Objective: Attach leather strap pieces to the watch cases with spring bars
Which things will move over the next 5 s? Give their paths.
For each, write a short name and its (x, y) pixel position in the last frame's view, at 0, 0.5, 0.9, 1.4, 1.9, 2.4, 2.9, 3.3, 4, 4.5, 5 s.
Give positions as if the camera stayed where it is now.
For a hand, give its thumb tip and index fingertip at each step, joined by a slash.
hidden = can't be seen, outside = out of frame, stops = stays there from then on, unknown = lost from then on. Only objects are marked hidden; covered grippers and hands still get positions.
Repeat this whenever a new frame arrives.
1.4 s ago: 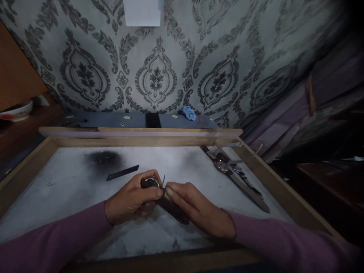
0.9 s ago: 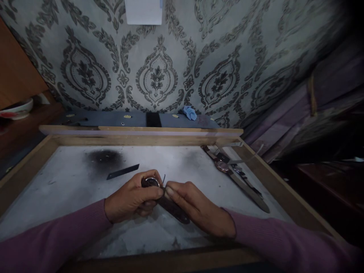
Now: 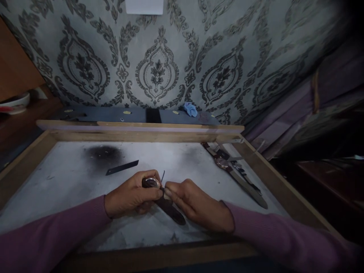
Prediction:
round metal watch case: (151, 184) (151, 183) (150, 179) stops
long pointed leather strap piece: (172, 211) (174, 214) (172, 207) (172, 205) (170, 205) (169, 203) (172, 200) (173, 197) (172, 203) stops
thin silver spring bar tool: (163, 189) (164, 188) (165, 185) (164, 181) (168, 174) (169, 175) (166, 181) (168, 178) (168, 180) (178, 187) (179, 187)
left hand: (168, 194)/(157, 190) (168, 192)/(159, 189) (165, 188)/(156, 185) (164, 186)/(156, 184) (164, 187)/(155, 183) (159, 188)/(155, 182) (161, 186)/(156, 181) (162, 181)/(158, 178) (161, 187)/(157, 183) stops
right hand: (164, 193)/(175, 205) (166, 193)/(174, 204) (168, 189)/(173, 200) (168, 184)/(162, 189) (168, 175)/(171, 185) (172, 176)/(173, 187) (167, 182)/(174, 195) (169, 177)/(174, 190) (168, 182)/(174, 194) (168, 184)/(174, 198) (168, 183)/(174, 198)

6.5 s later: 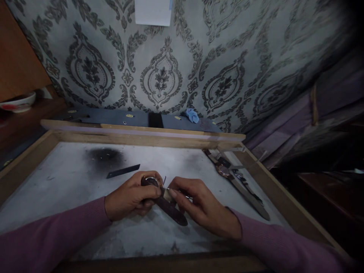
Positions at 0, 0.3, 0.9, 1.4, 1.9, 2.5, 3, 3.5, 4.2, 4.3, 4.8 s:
round metal watch case: (151, 183) (151, 183) (151, 182) (150, 182) (151, 183) (150, 183) (151, 185) (153, 183) (146, 175) (148, 177) (151, 181)
long pointed leather strap piece: (172, 212) (173, 212) (172, 212) (172, 212) (172, 212) (172, 211) (174, 211) (175, 205) (165, 194) (167, 194) (168, 197)
leather strap piece with buckle: (169, 196) (169, 196) (169, 196) (169, 196) (169, 196) (169, 196) (170, 196) (172, 194) (178, 185) (182, 184) (189, 181)
thin silver spring bar tool: (181, 194) (181, 194) (181, 194) (181, 194) (181, 195) (180, 193) (181, 194) (181, 194) (191, 183) stops
left hand: (161, 194)/(159, 189) (162, 194)/(158, 188) (162, 194)/(159, 188) (162, 195)/(159, 188) (163, 194)/(159, 188) (163, 193)/(159, 188) (165, 193)/(161, 188) (167, 187)/(160, 181) (159, 179)/(154, 180) (159, 182)/(155, 183) (160, 188)/(158, 188)
right hand: (171, 190)/(176, 205) (171, 191)/(176, 205) (170, 190)/(177, 205) (170, 190)/(176, 205) (170, 190)/(177, 206) (169, 190)/(176, 205) (171, 189)/(181, 205) (172, 191)/(182, 205) (181, 182)/(191, 191) (183, 181)/(192, 190) (192, 173)/(194, 182)

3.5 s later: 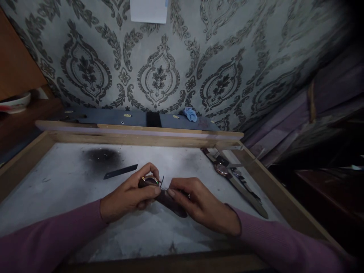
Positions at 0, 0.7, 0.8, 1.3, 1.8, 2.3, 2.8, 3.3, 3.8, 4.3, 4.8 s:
round metal watch case: (150, 183) (143, 176) (145, 177) (148, 181) (151, 179) (145, 174) (144, 181) (135, 171) (127, 168) (126, 171) (128, 173)
long pointed leather strap piece: (172, 205) (163, 194) (164, 194) (166, 197) (171, 185) (168, 175) (159, 161) (158, 165) (151, 167) (142, 166) (144, 168)
leather strap piece with buckle: (169, 193) (176, 184) (180, 183) (187, 180) stops
thin silver spring bar tool: (178, 193) (189, 182) (191, 182) (189, 180) (187, 178) (183, 174) (171, 155) (172, 164) (166, 168) (170, 164) (148, 175)
left hand: (164, 187)/(157, 181) (156, 179)/(151, 181) (156, 182)/(152, 183) (157, 188)/(155, 188) (156, 194)/(160, 183) (156, 189)/(149, 173) (149, 173)/(144, 174) (146, 177)/(146, 170) (136, 173)/(135, 169) (135, 172)/(135, 170) (139, 176)/(139, 178)
right hand: (169, 190)/(180, 205) (178, 182)/(189, 191) (181, 180)/(189, 189) (189, 172)/(192, 181) (169, 190)/(171, 199) (182, 176)/(184, 189) (170, 153)/(168, 162) (173, 165)/(170, 175) (167, 172)/(164, 176) (169, 166)/(169, 174) (147, 162)/(147, 174)

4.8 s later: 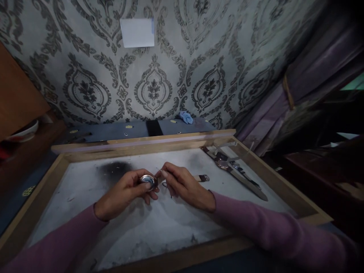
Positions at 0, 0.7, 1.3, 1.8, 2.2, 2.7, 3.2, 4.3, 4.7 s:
round metal watch case: (147, 182) (150, 175) (150, 185) (148, 185) (149, 185) (147, 184) (150, 186) stops
long pointed leather strap piece: (160, 176) (164, 180) (167, 191) (164, 190) (164, 190) (168, 188) (168, 190) stops
thin silver spring bar tool: (164, 181) (167, 178) (166, 180) (163, 185) (162, 185) (174, 167) (165, 182) (164, 184) (164, 185)
left hand: (157, 183)/(157, 185) (162, 178)/(156, 178) (163, 186)/(157, 189) (162, 185)/(156, 191) (162, 184)/(156, 191) (161, 184)/(155, 190) (162, 186)/(158, 190) stops
right hand: (161, 171)/(163, 181) (167, 178)/(166, 188) (166, 182)/(168, 191) (166, 185)/(165, 195) (164, 188)/(163, 198) (170, 167)/(173, 174) (165, 183)/(164, 192) (165, 186)/(161, 195) (165, 186)/(163, 196)

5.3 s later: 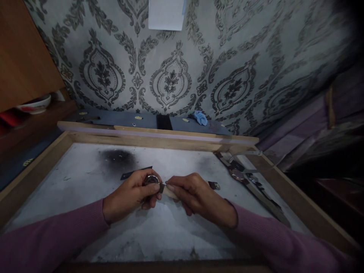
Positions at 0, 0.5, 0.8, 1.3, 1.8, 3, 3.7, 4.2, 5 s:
round metal watch case: (151, 182) (151, 184) (150, 184) (150, 182) (151, 184) (152, 180) (153, 183) (156, 187) (155, 188)
long pointed leather strap piece: (170, 193) (170, 194) (168, 196) (166, 194) (168, 193) (172, 186) (179, 195) (186, 210) (195, 211)
thin silver spring bar tool: (167, 184) (166, 186) (165, 188) (164, 186) (166, 184) hidden (173, 181) (171, 186) (173, 184)
left hand: (166, 184)/(161, 189) (167, 189)/(161, 189) (160, 194)/(159, 190) (157, 192)/(158, 189) (161, 186)/(160, 187) (163, 177)/(158, 182) (166, 179)/(160, 185) (166, 181)/(162, 185) (171, 192)/(164, 191)
right hand: (168, 186)/(167, 201) (167, 188)/(169, 205) (166, 191)/(169, 208) (166, 189)/(168, 202) (169, 189)/(175, 203) (170, 182)/(173, 195) (165, 185)/(167, 194) (160, 197)/(165, 197) (165, 194)/(170, 197)

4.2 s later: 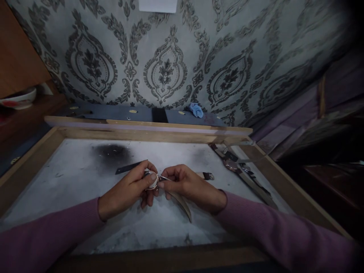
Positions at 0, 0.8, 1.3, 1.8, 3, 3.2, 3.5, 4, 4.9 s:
round metal watch case: (151, 180) (150, 181) (144, 173) (142, 174) (160, 194) stops
long pointed leather strap piece: (180, 200) (189, 201) (193, 178) (176, 174) (176, 171) stops
thin silver spring bar tool: (166, 178) (168, 176) (178, 156) (176, 154) (185, 149) (179, 157) stops
left hand: (160, 173)/(157, 178) (165, 184)/(159, 183) (154, 173)/(150, 170) (150, 173)/(148, 173) (135, 162)/(136, 163) (138, 162)/(139, 162) (136, 160)/(136, 159) (136, 160)/(136, 158) (182, 170)/(167, 175)
right hand: (154, 189)/(159, 189) (159, 186)/(164, 188) (169, 159)/(174, 163) (171, 154)/(169, 156) (181, 148)/(181, 142) (184, 145)/(181, 146) (216, 149)/(211, 152) (226, 161)/(223, 168) (191, 187)/(187, 183)

